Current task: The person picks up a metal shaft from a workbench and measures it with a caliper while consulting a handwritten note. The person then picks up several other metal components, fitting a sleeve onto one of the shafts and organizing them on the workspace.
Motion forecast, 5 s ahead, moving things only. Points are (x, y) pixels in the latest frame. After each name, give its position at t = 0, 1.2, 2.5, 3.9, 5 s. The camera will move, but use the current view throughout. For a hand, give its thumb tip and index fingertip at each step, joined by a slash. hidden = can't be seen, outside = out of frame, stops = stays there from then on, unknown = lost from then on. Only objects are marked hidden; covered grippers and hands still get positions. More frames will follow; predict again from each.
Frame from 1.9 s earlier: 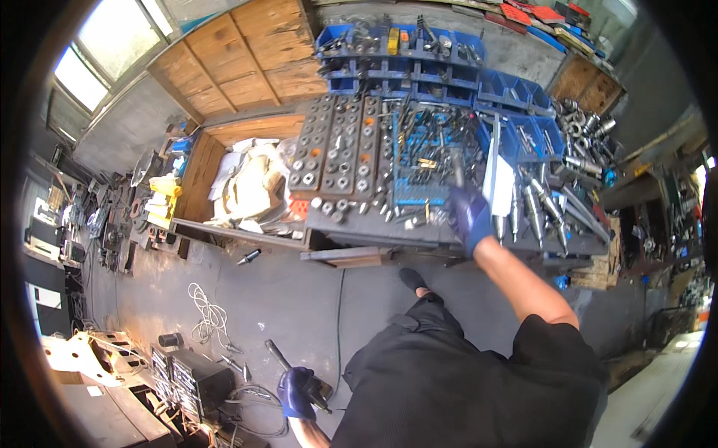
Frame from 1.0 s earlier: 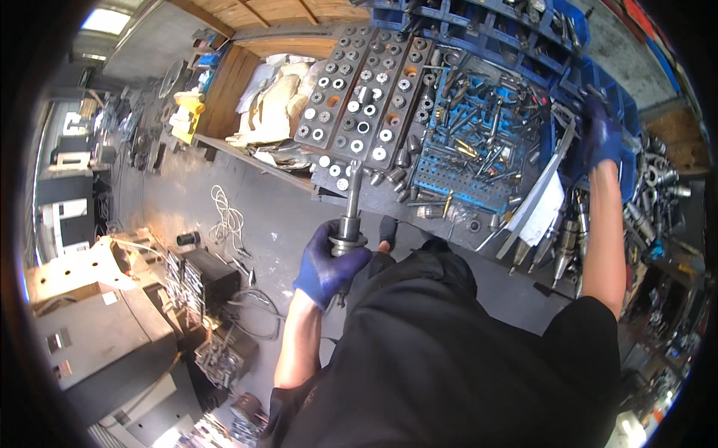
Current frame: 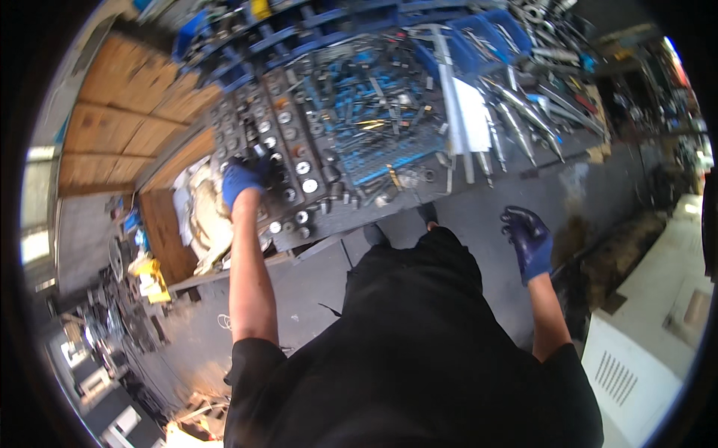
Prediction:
thin steel rod: hidden (295, 78) (283, 64) hidden hidden
left hand: (271, 157)/(245, 164) (295, 94)/(292, 78) (287, 93)/(294, 91) (275, 35)/(278, 38) (501, 196)/(501, 171)
right hand: (514, 221)/(510, 210) (521, 211)/(516, 208) (519, 206)/(513, 204) (516, 239)/(513, 235) (554, 158)/(550, 166)

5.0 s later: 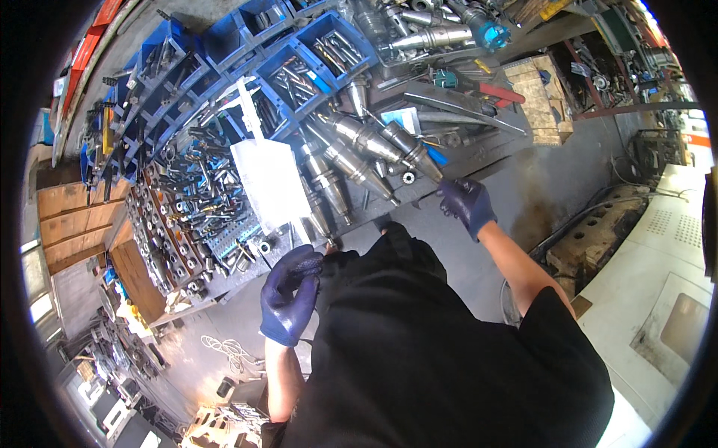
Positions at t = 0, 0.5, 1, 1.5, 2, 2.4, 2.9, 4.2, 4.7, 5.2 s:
long steel vernier caliper: (259, 143) (259, 143) (259, 143) (259, 143) (275, 157) (266, 165) (258, 156) (185, 230) stops
left hand: (310, 278)/(306, 251) (301, 281)/(302, 267) (291, 290)/(292, 278) (299, 253)/(291, 242) (322, 231)/(304, 218) (315, 233)/(315, 230) (310, 221)/(313, 220) (217, 279)/(211, 275) (299, 99)/(291, 110) (285, 86)/(275, 98)
right hand: (441, 184)/(439, 192) (445, 191)/(439, 192) (431, 196)/(428, 197) (406, 215)/(403, 217) (409, 232)/(405, 230) (381, 208)/(373, 207) (326, 190)/(316, 184) (351, 93)/(352, 77) (314, 72)/(325, 65) (310, 57)/(318, 51)

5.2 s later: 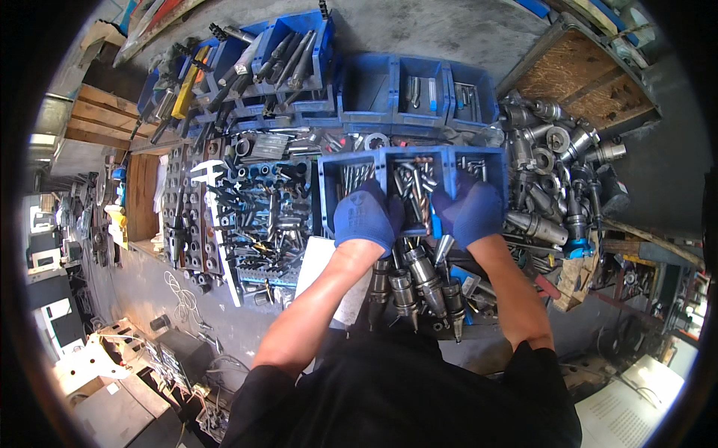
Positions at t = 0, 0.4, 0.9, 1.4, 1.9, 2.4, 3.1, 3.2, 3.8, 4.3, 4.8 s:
blue three-compartment bin of drill bits: (413, 190) (445, 94) (426, 115) hidden hidden hidden hidden hidden hidden hidden hidden
white handwritten note: (331, 280) (331, 280) (331, 280) (336, 275) (271, 270) (309, 308) (320, 311) (322, 311) (318, 314) (329, 324) (336, 326)
tapered steel tool holder with drill: (378, 293) (378, 293) (378, 293) (378, 293) (378, 293) (379, 285) (381, 283) (382, 283) (382, 276) (368, 304) hidden
left hand: (398, 200)/(381, 199) (409, 86)/(404, 85) (397, 100)/(370, 81) (314, 310)/(290, 289) (256, 307)/(257, 301) (285, 336)/(287, 328) (298, 342)/(298, 331) (297, 343)/(298, 331) (293, 345)/(294, 334) (302, 352)/(305, 342) (304, 365)/(309, 355)
right hand: (438, 192)/(446, 182) (465, 85)/(477, 77) (461, 72)/(467, 59) (410, 320)/(410, 309) (387, 333)/(393, 320) (373, 305)/(391, 291) (368, 297)/(370, 305) (368, 298)/(370, 306) (376, 312)/(384, 311) (362, 334)/(355, 325) (375, 339)/(370, 330)

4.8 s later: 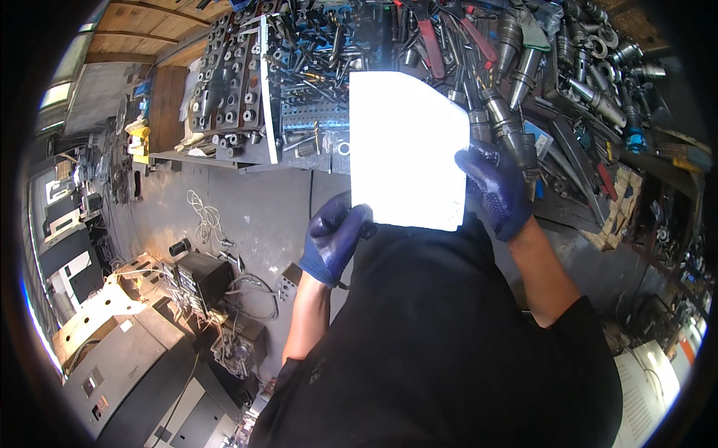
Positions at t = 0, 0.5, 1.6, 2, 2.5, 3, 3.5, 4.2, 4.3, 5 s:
white handwritten note: (408, 152) (408, 144) (410, 144) (411, 143) (412, 144) (413, 141) (418, 138) stops
right hand: (464, 155)/(454, 151) (474, 158)/(463, 142) (482, 162)/(472, 137) (490, 169)/(476, 144) (493, 170)/(477, 146) (497, 168)/(481, 141) (505, 166)/(488, 139) (508, 171)/(489, 142) (509, 169)/(489, 142) (487, 177)/(487, 142)

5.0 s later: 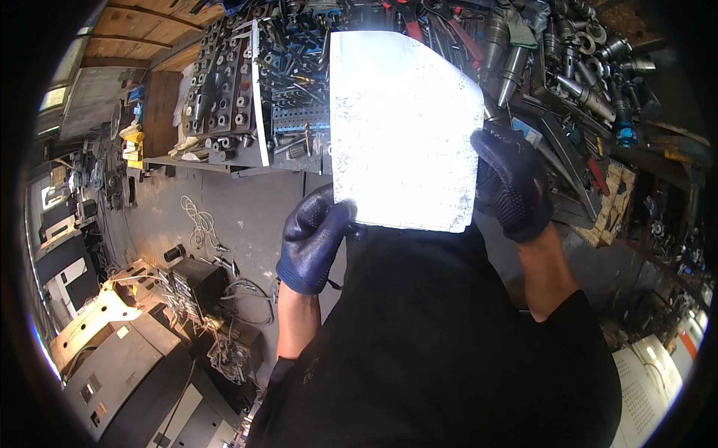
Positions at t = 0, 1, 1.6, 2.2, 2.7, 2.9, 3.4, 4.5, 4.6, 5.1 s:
white handwritten note: (405, 133) (403, 135) (403, 137) (416, 150) (420, 150) (419, 150) (420, 150) (432, 143) stops
left hand: (340, 206)/(351, 190) (344, 210)/(351, 192) (340, 209)/(349, 192) (351, 214)/(358, 198) (356, 213)/(360, 197) (352, 215)/(359, 198) (353, 214)/(358, 197) (354, 217)/(366, 194) (356, 218)/(366, 195) (361, 218)/(368, 196)
right hand: (474, 173)/(473, 137) (489, 165)/(474, 137) (491, 171)/(477, 138) (487, 155)/(480, 125) (489, 147)/(478, 126) (488, 147)/(479, 125) (488, 141)/(478, 122) (501, 145)/(500, 118) (499, 146)/(500, 121) (499, 150)/(497, 125)

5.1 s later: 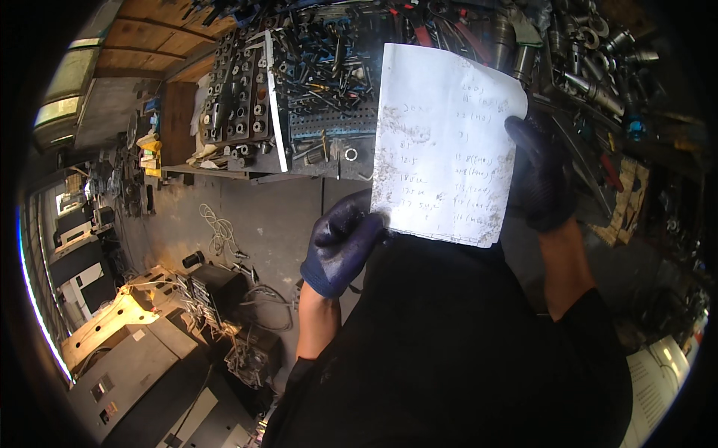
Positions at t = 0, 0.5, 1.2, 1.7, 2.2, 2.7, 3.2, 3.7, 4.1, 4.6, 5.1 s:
white handwritten note: (445, 146) (414, 149) (293, 91) (291, 55) (296, 60) stops
left hand: (379, 219)/(384, 198) (369, 204)/(374, 200) (273, 145)/(277, 143) (265, 103)/(265, 100) (246, 113)/(248, 114) (382, 154)/(383, 134) (408, 181)/(413, 161) (398, 195)/(399, 176) (366, 208)/(357, 198) (318, 179)/(310, 171) (372, 171)/(373, 159)
right hand: (511, 149)/(507, 123) (514, 135)/(495, 128) (518, 139)/(499, 134) (552, 156)/(536, 147) (566, 201)/(558, 191) (525, 194)/(541, 178) (523, 189)/(534, 168) (536, 185)/(541, 171) (562, 173)/(564, 163) (598, 179)/(599, 168) (595, 217)/(597, 208)

